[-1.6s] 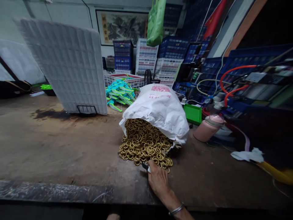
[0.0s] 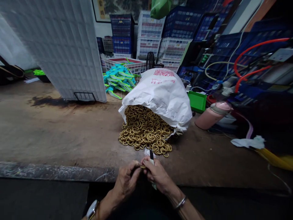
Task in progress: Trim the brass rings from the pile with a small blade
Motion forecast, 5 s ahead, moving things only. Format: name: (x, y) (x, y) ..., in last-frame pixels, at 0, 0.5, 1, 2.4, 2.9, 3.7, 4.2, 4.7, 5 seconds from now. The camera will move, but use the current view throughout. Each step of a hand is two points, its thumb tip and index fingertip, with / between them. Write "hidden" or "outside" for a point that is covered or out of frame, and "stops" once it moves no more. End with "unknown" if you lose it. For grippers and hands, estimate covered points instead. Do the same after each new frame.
small blade with white handle: (152, 158) (148, 160) (143, 168) (154, 153) (154, 154) (153, 156) (150, 153) (151, 152) (144, 158)
brass ring: (143, 167) (140, 166) (137, 165) hidden hidden hidden hidden hidden hidden
brass ring: hidden hidden hidden hidden (149, 153) (143, 154) (141, 153) (142, 154) (140, 156)
left hand: (140, 170)/(145, 168) (140, 165)/(140, 172) (138, 162)/(137, 169) unknown
right hand: (143, 160)/(142, 164) (140, 160)/(141, 166) (147, 172)/(140, 168) (158, 154)/(154, 149) (158, 157)/(153, 150) (147, 153)/(146, 154) (143, 150)/(144, 156) (145, 149)/(143, 154) (148, 161)/(142, 158)

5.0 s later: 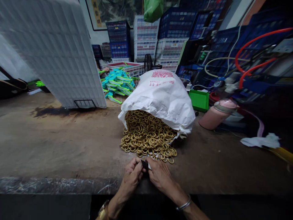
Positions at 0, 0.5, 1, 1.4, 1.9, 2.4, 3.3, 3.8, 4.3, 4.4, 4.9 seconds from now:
small blade with white handle: (147, 166) (148, 160) (147, 159) (148, 166) (148, 164) (149, 159) (149, 160) (143, 170) (157, 160) (157, 160) (155, 158)
brass ring: (142, 164) (144, 167) (139, 165) (138, 167) (137, 170) (139, 169) (138, 167) (137, 167) hidden hidden hidden
left hand: (144, 161)/(142, 166) (142, 166)/(142, 172) (135, 161)/(139, 170) (136, 164)/(135, 166) (136, 163)/(136, 169) (137, 165)/(139, 169) (135, 164)/(136, 169) (135, 166)/(134, 173) (131, 164)/(135, 170) (131, 165)/(135, 169) (135, 166)/(134, 170)
right hand: (152, 169)/(146, 165) (151, 163)/(147, 160) (138, 160)/(138, 168) (140, 163)/(137, 163) (139, 161)/(138, 163) (139, 159)/(141, 164) (141, 161)/(139, 165) (147, 173)/(138, 169) (156, 160)/(154, 157) (155, 159)/(156, 156) (159, 161)/(156, 158)

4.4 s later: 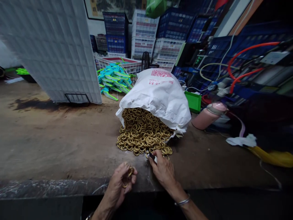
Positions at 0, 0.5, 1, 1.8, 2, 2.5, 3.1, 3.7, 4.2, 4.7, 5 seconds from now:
small blade with white handle: (154, 158) (151, 157) (158, 152) (154, 153) (155, 156) (153, 159) (147, 168) (154, 166) (155, 161) (151, 161) (150, 166)
brass ring: hidden hidden (148, 155) (145, 161) (144, 162) (144, 167) (143, 170) hidden hidden hidden hidden
brass ring: hidden hidden hidden hidden hidden hidden hidden hidden (147, 169) (143, 170) (141, 168)
left hand: (129, 164)/(133, 168) (133, 165)/(132, 169) (144, 154)/(144, 153) (145, 161)/(145, 164) (143, 163)/(144, 166) (144, 166)/(143, 170) (146, 172)/(142, 177) (134, 165)/(137, 166) (141, 169)/(139, 167) (140, 171)/(142, 174) (141, 170)/(141, 173)
right hand: (152, 157)/(152, 155) (155, 159)/(152, 156) (148, 152)/(149, 156) (146, 153)/(147, 160) (147, 154)/(147, 162) (144, 159)/(145, 166) (156, 171)/(148, 166) (153, 167)/(153, 163) (146, 163)/(147, 167) (143, 163)/(143, 166) (142, 164)/(145, 171)

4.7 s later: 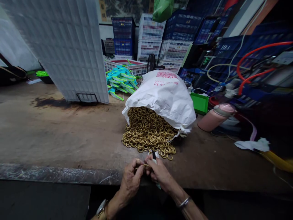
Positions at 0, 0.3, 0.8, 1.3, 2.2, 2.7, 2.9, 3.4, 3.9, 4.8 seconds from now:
small blade with white handle: (154, 158) (153, 162) (154, 157) (148, 168) (154, 138) (155, 138) (157, 143) (153, 152) (150, 157) (145, 161)
brass ring: hidden hidden hidden hidden hidden hidden (153, 143) (142, 154) (142, 158) (140, 162)
left hand: (144, 165)/(145, 168) (144, 165)/(145, 168) (143, 162)/(143, 171) (144, 163)/(142, 171) (136, 160)/(139, 163) (142, 161)/(140, 165) (145, 157)/(143, 157) (142, 156)/(144, 158) (142, 158)/(142, 165) (140, 162)/(139, 169)
right hand: (146, 158)/(146, 162) (145, 159)/(148, 167) (147, 157)/(147, 164) (151, 172)/(144, 168) (155, 139)/(155, 137) (157, 140)/(154, 136) (153, 141)/(151, 141) (144, 151)/(144, 153) (142, 154)/(143, 160) (151, 163)/(146, 159)

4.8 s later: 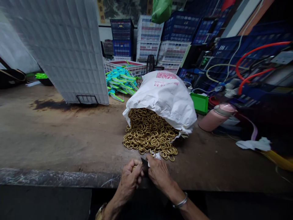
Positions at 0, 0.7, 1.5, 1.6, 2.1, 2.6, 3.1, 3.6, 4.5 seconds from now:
small blade with white handle: (146, 163) (145, 146) (154, 147) (156, 148) (156, 152) (156, 154) (154, 154) (152, 156) (148, 160)
brass ring: hidden hidden hidden hidden (147, 154) (146, 153) (146, 156) (145, 156) (142, 158)
left hand: (142, 164)/(141, 172) (132, 161)/(136, 165) (140, 157)/(140, 159) (141, 155)/(141, 156) (143, 149)/(143, 149) (144, 153)/(144, 158) (145, 155)/(145, 160) (145, 157)/(144, 161) (145, 157)/(143, 163)
right hand: (153, 165)/(148, 161) (150, 148)/(146, 141) (151, 146)/(150, 148) (151, 146)/(152, 151) (150, 149)/(150, 157) (149, 150)/(148, 153) (147, 151)/(148, 157) (150, 156)/(146, 156) (153, 162)/(148, 158)

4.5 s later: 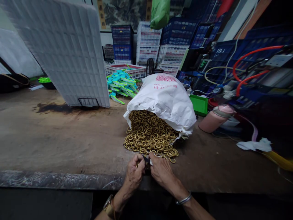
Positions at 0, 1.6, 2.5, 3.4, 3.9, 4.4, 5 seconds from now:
small blade with white handle: (149, 161) (149, 163) (154, 156) (147, 165) (155, 154) (142, 152) (156, 149)
bunch of brass rings: hidden (130, 172) hidden hidden (135, 182) (133, 177) hidden
left hand: (146, 159)/(144, 164) (132, 157)/(134, 163) (145, 160)/(145, 166) (142, 159)/(142, 165) (139, 166)/(140, 172) (136, 162)/(139, 164) (142, 158)/(141, 155)
right hand: (154, 164)/(149, 160) (152, 165)/(149, 163) (145, 157)/(147, 161) (150, 168)/(144, 166) (160, 159)/(154, 155) (146, 154)/(143, 150) (150, 146)/(149, 149)

